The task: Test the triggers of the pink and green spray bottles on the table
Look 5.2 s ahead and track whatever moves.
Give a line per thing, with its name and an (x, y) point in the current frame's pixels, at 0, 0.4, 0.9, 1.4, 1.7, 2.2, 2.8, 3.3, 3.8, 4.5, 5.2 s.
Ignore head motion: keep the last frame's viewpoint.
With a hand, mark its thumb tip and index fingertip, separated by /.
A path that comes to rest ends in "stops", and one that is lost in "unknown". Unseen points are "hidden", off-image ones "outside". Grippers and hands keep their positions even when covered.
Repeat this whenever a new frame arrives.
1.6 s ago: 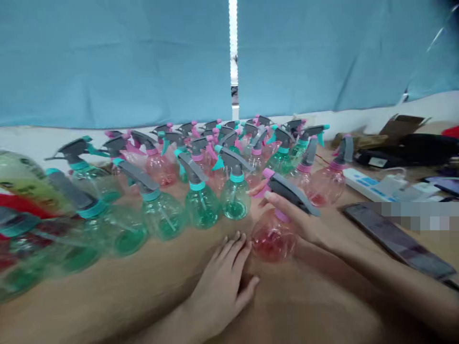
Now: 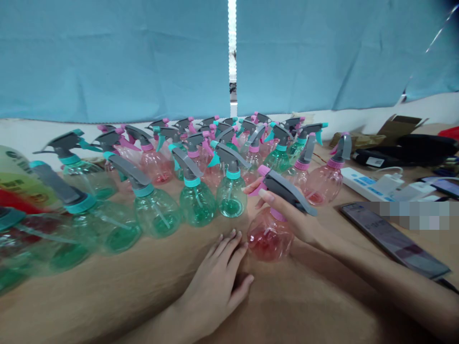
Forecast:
pink spray bottle: (273, 226) (273, 227) (275, 226) (273, 224) (273, 224) (274, 224) (274, 224) (278, 226) (282, 227) (276, 223) (275, 223)
right hand: (259, 195)/(255, 196) (259, 196)/(264, 205) (263, 193)/(264, 203) (260, 193)/(258, 200) (259, 194)/(255, 196) (259, 194)/(260, 199) (258, 196)/(255, 194) (258, 196)/(266, 203) (265, 193)/(277, 207) (259, 196)/(256, 189) (262, 196)/(259, 192)

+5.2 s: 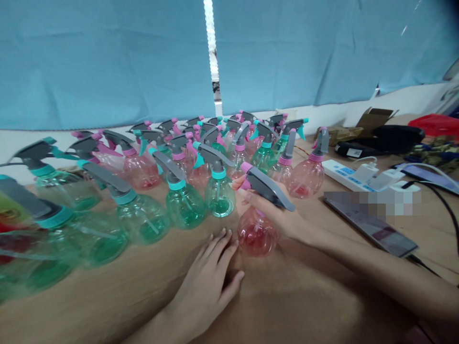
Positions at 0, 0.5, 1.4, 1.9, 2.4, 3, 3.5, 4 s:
pink spray bottle: (258, 221) (259, 221) (260, 221) (256, 221) (260, 211) (250, 183) (248, 179) (249, 177)
left hand: (240, 272)/(239, 244) (241, 273)/(239, 244) (240, 272)/(239, 244) (240, 273)/(239, 246) (241, 273)/(238, 248) (238, 271)/(238, 246) (238, 270)/(238, 245) (236, 256)/(237, 233)
right hand: (244, 195)/(242, 191) (242, 194)/(240, 194) (241, 195)/(239, 192) (239, 213)/(239, 198) (255, 222)/(263, 202) (248, 187)/(254, 169) (248, 189)/(258, 166) (289, 170)/(296, 161)

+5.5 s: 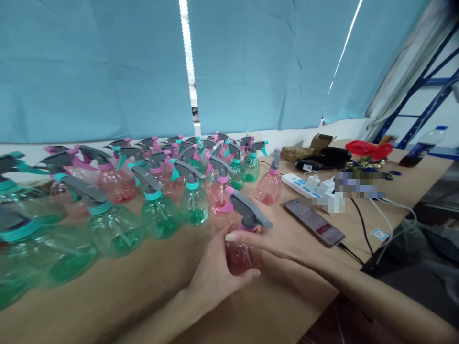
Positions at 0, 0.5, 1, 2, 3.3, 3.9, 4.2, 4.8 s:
pink spray bottle: (242, 245) (241, 245) (239, 242) (226, 234) (217, 218) (217, 216) stops
left hand: (256, 268)/(238, 223) (255, 278)/(240, 233) (224, 275)/(224, 242) (218, 273)/(215, 245) stops
right hand: (226, 240)/(225, 212) (226, 215)/(222, 211) (238, 217)/(233, 218) (226, 211)/(222, 207) (212, 199)/(211, 203) (210, 195)/(210, 197) (209, 189)/(213, 202) (208, 191)/(206, 195)

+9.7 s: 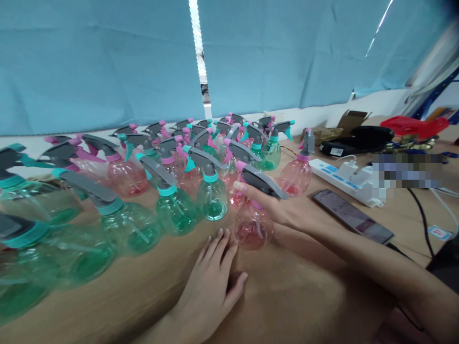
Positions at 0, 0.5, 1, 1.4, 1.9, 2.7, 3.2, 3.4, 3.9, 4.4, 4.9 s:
pink spray bottle: (254, 217) (255, 218) (255, 218) (255, 218) (255, 218) (256, 219) (255, 219) (254, 220) (257, 220) (264, 219) (285, 192)
right hand: (237, 186)/(235, 193) (235, 190)/(233, 191) (235, 192)/(229, 186) (233, 189)/(227, 186) (234, 190)/(228, 186) (237, 188)/(247, 199) (234, 194)/(226, 185) (236, 195)/(228, 179) (248, 215)/(247, 195) (262, 227)/(266, 205) (282, 195)/(285, 180)

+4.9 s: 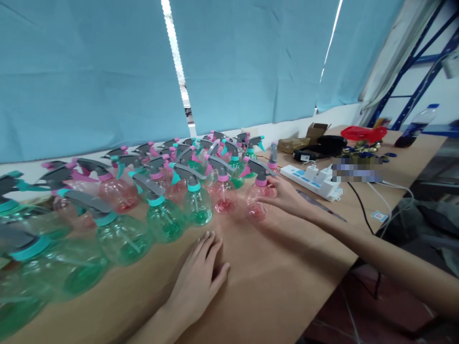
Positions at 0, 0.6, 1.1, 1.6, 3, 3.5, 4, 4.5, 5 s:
pink spray bottle: (258, 195) (249, 182) (247, 179) stops
pink spray bottle: (272, 169) (272, 169) (272, 169) (270, 174) (267, 243) (230, 250) (226, 243) (228, 245) (232, 244)
left hand: (227, 262)/(223, 241) (251, 242)/(246, 224) (252, 241)/(248, 224) (258, 228)/(253, 214) (275, 270)/(260, 223) (227, 287)/(218, 242) (216, 285)/(211, 248) (216, 284)/(212, 250) (216, 283)/(212, 253)
right hand: (255, 197)/(258, 186) (245, 184)/(249, 167) (259, 179)/(260, 167) (267, 162)/(271, 159) (249, 229)/(240, 211) (215, 227)/(209, 222) (212, 218)/(211, 218) (216, 220)/(214, 221) (220, 225)/(214, 219)

